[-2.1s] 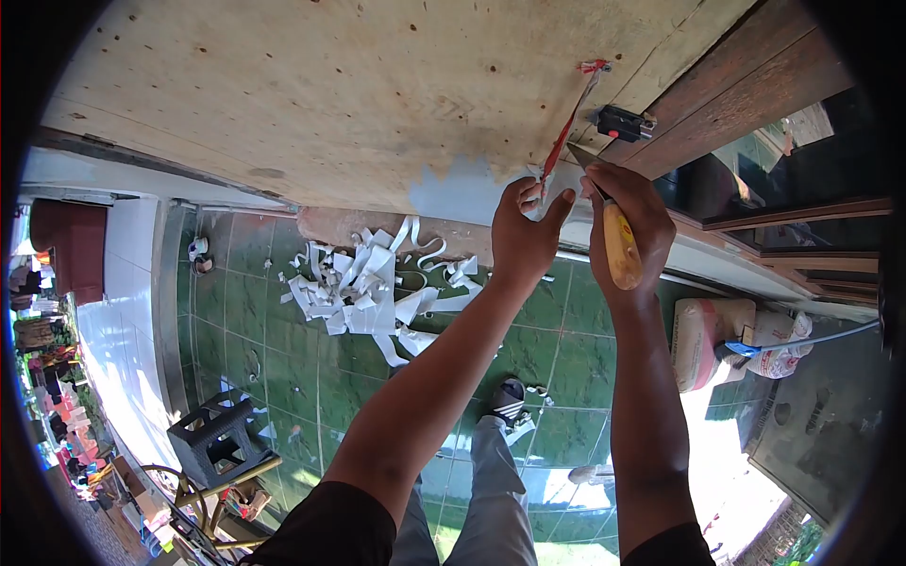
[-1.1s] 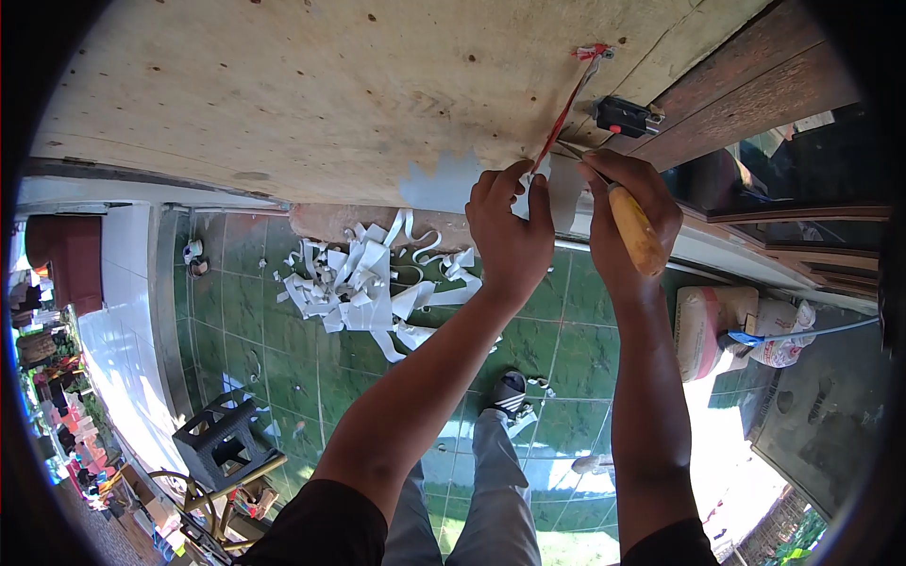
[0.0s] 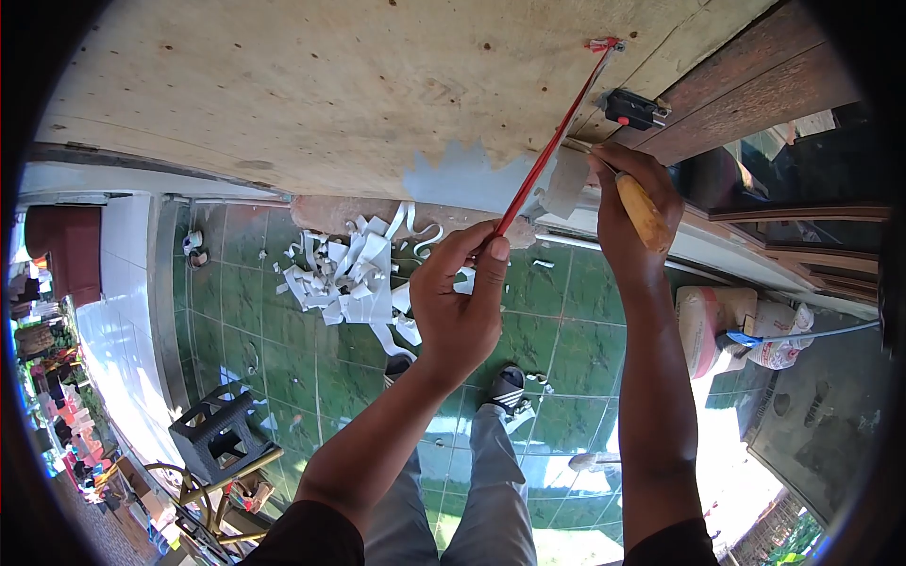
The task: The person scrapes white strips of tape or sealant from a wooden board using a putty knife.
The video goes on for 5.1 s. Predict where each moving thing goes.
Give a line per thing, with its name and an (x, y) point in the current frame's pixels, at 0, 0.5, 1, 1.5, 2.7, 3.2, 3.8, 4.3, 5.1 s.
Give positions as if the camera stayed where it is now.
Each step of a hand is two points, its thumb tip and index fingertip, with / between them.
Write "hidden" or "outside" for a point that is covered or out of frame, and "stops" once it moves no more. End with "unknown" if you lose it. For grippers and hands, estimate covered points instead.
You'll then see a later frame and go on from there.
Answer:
wooden-handled putty knife: (630, 195) (568, 186) (624, 181) (607, 185) (621, 198) (621, 179) (735, 162) (674, 144) (557, 397)
red cord: (546, 153) (575, 171) (602, 223) (570, 206) (612, 191) (610, 191) (684, 123) (649, 99) (664, 117)
left hand: (499, 243)/(496, 229) (547, 267)/(544, 249) (554, 338)/(551, 305) (548, 337)/(544, 300) (592, 332)/(592, 293) (596, 320)/(591, 285) (666, 223)/(668, 198) (653, 139)/(640, 141) (533, 154)/(527, 157)
right hand: (596, 163)/(602, 151) (592, 174)/(583, 158) (593, 162)/(599, 146) (586, 174)/(576, 149) (583, 173)/(586, 158) (588, 168)/(586, 152) (698, 155)/(702, 164) (629, 144)/(639, 139) (539, 401)/(544, 400)

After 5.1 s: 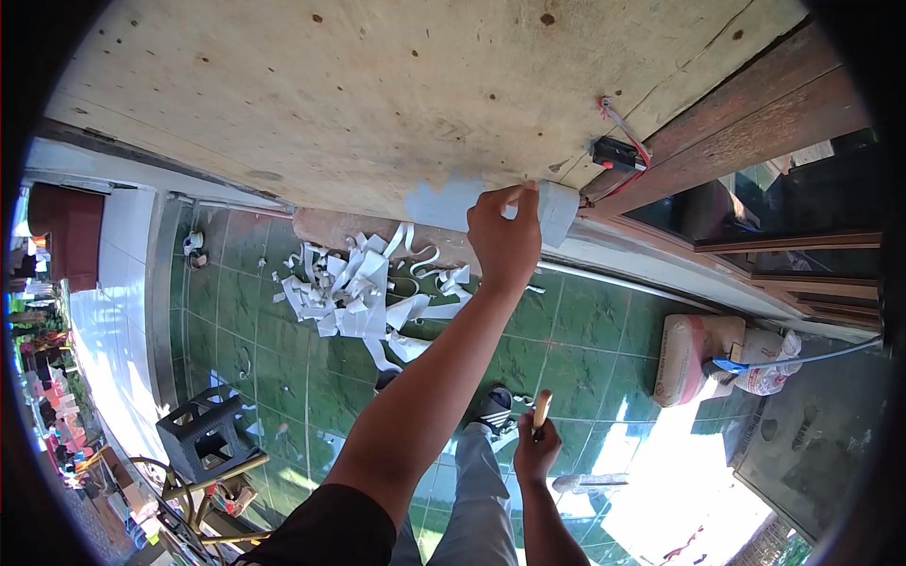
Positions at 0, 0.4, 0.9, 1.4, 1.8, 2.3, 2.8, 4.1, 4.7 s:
wooden-handled putty knife: (541, 415) (496, 492) (477, 502) (471, 501) (471, 502) (538, 420) (595, 235) (610, 232) (598, 247)
left hand: (528, 189)/(523, 191) (544, 182)/(546, 189) (545, 220)/(542, 230) (518, 231)/(496, 215) (531, 191)/(525, 198) (464, 286)/(446, 259) (451, 323)/(447, 302) (410, 337)/(409, 322) (458, 304)/(458, 288)
right hand: (524, 418)/(528, 417) (497, 502)/(498, 496) (481, 509)/(480, 503) (476, 509)/(475, 503) (476, 511)/(476, 503) (521, 408)/(520, 400) (583, 225)/(574, 199) (595, 221)/(588, 196) (590, 246)/(584, 218)

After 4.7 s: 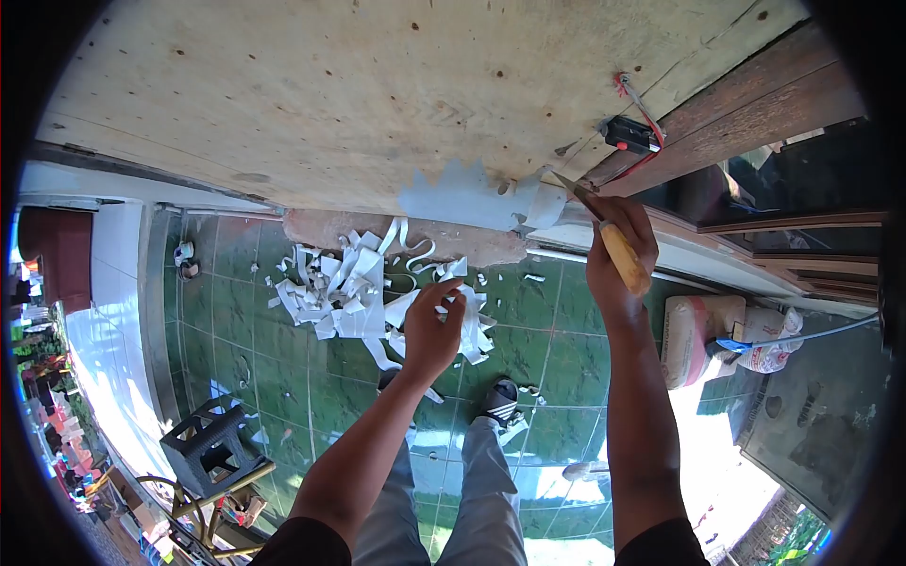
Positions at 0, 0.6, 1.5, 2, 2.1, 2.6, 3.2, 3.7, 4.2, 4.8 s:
wooden-handled putty knife: (609, 232) (528, 423) (511, 433) (505, 436) (506, 435) (506, 438) (501, 441) stops
narrow curled white strip: hidden hidden hidden (548, 185) (550, 169) (545, 174) (538, 179) (534, 181) (524, 205) (526, 188)
left hand: (462, 299)/(461, 282) (550, 169)/(546, 174) (553, 174)/(543, 177) (547, 193)/(540, 194) (551, 178)/(544, 180) (546, 171)/(545, 171) (536, 200)/(521, 203) (536, 187)/(534, 195) (523, 222)/(511, 222) (528, 194)/(523, 206)
right hand: (600, 231)/(593, 202) (520, 419)/(519, 406) (502, 424)/(503, 417) (497, 428)/(496, 421) (497, 425)/(497, 421) (494, 429)/(495, 424) (490, 434)/(490, 430) stops

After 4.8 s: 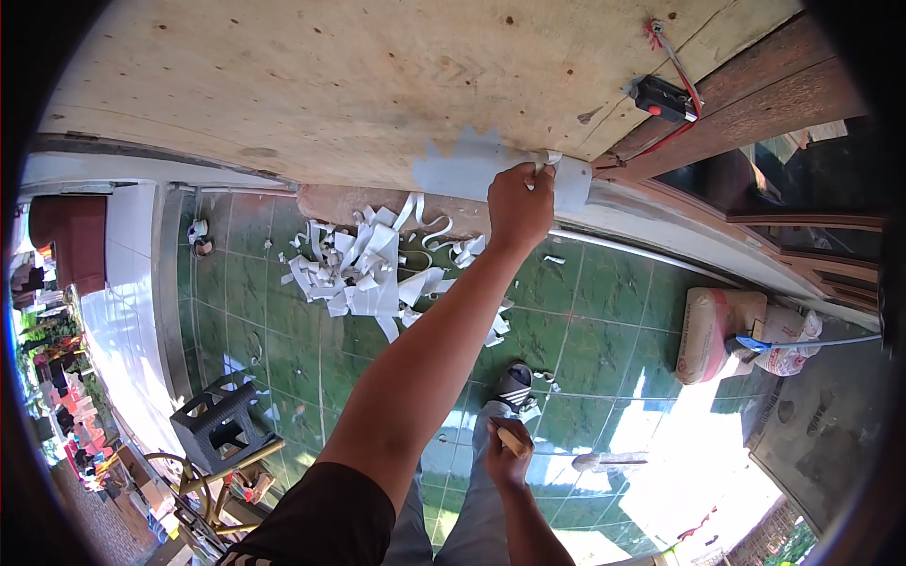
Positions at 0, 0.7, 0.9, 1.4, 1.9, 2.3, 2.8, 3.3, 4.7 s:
wooden-handled putty knife: (505, 436) (639, 338) (608, 218) (585, 205) (583, 189) (563, 186) (585, 178) (590, 273) (523, 416)
narrow curled white strip: (546, 161) (534, 186) (526, 168) (521, 171) (522, 167) (511, 180) (516, 171) (537, 165) (537, 171)
left hand: (549, 168)/(543, 181) (538, 202)/(536, 180) (527, 167)/(516, 166) (528, 170)/(514, 159) (521, 170)/(516, 165) (498, 170)/(510, 174) (501, 172)/(502, 174) (529, 162)/(526, 161) (396, 241)/(399, 235)
right hand: (493, 425)/(495, 422) (615, 295)/(615, 284) (591, 209)/(587, 183) (580, 203)/(571, 171) (579, 191)/(571, 161) (584, 191)/(567, 171) (583, 171)/(576, 161) (586, 264)/(581, 248) (512, 406)/(511, 403)

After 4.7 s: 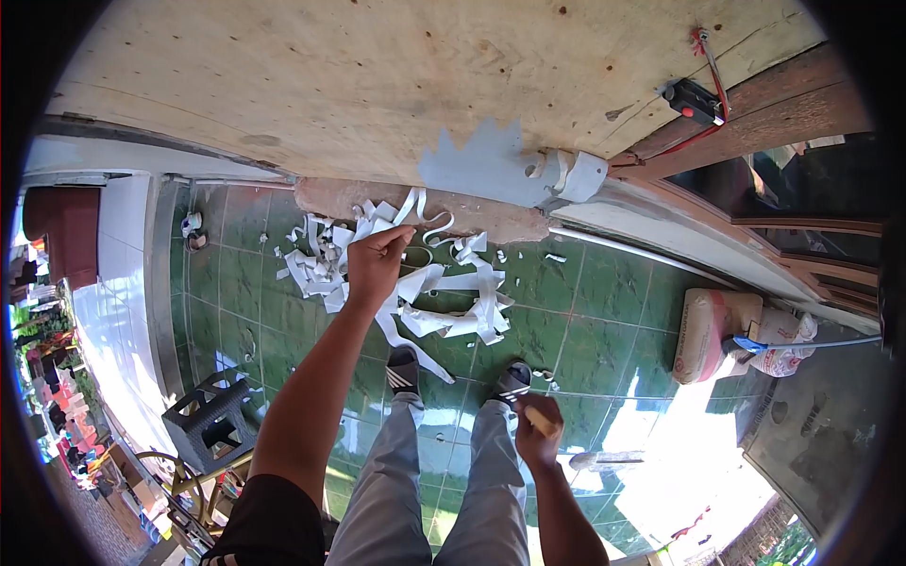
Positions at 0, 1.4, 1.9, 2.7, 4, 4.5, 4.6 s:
wooden-handled putty knife: (532, 415) (607, 190) (602, 189) (550, 422) (494, 490) stops
left hand: (405, 235)/(408, 228) (332, 270)/(329, 251) (472, 200)/(473, 182) (556, 153)/(556, 154) (554, 158)/(552, 155) (548, 173)/(549, 173) (528, 184)/(518, 174)
right hand: (521, 404)/(520, 401) (604, 194)/(588, 161) (600, 190)/(587, 157) (544, 415)/(541, 408) (495, 490)/(491, 478) stops

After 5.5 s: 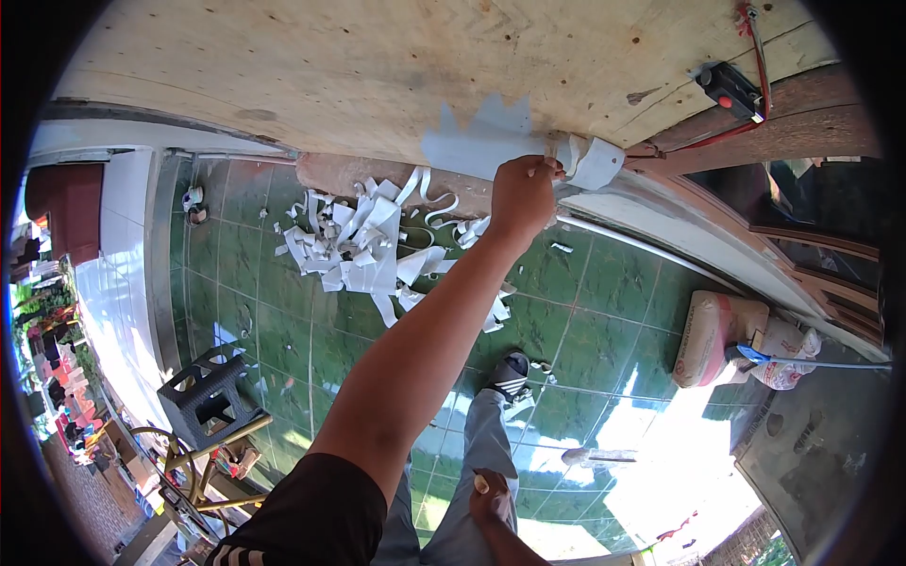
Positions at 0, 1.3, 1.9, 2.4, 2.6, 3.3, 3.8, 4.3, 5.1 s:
wide gray-white peeling strip: (597, 164) (597, 164) (597, 164) (602, 165) (594, 171) (591, 187) stops
narrow curled white strip: (565, 158) (541, 165) (511, 213) hidden hidden hidden hidden hidden hidden
thin white peeling strip: hidden hidden (548, 154) (548, 154) (548, 154) (548, 154) (554, 148) (543, 169) (531, 169)
left hand: (551, 161)/(561, 172) (549, 169)/(540, 163) (530, 202)/(523, 202) (598, 169)/(582, 176) (584, 180)/(570, 191) (554, 216)/(515, 185) (572, 148)/(557, 170) (557, 175)/(542, 185) (524, 184)/(521, 190)

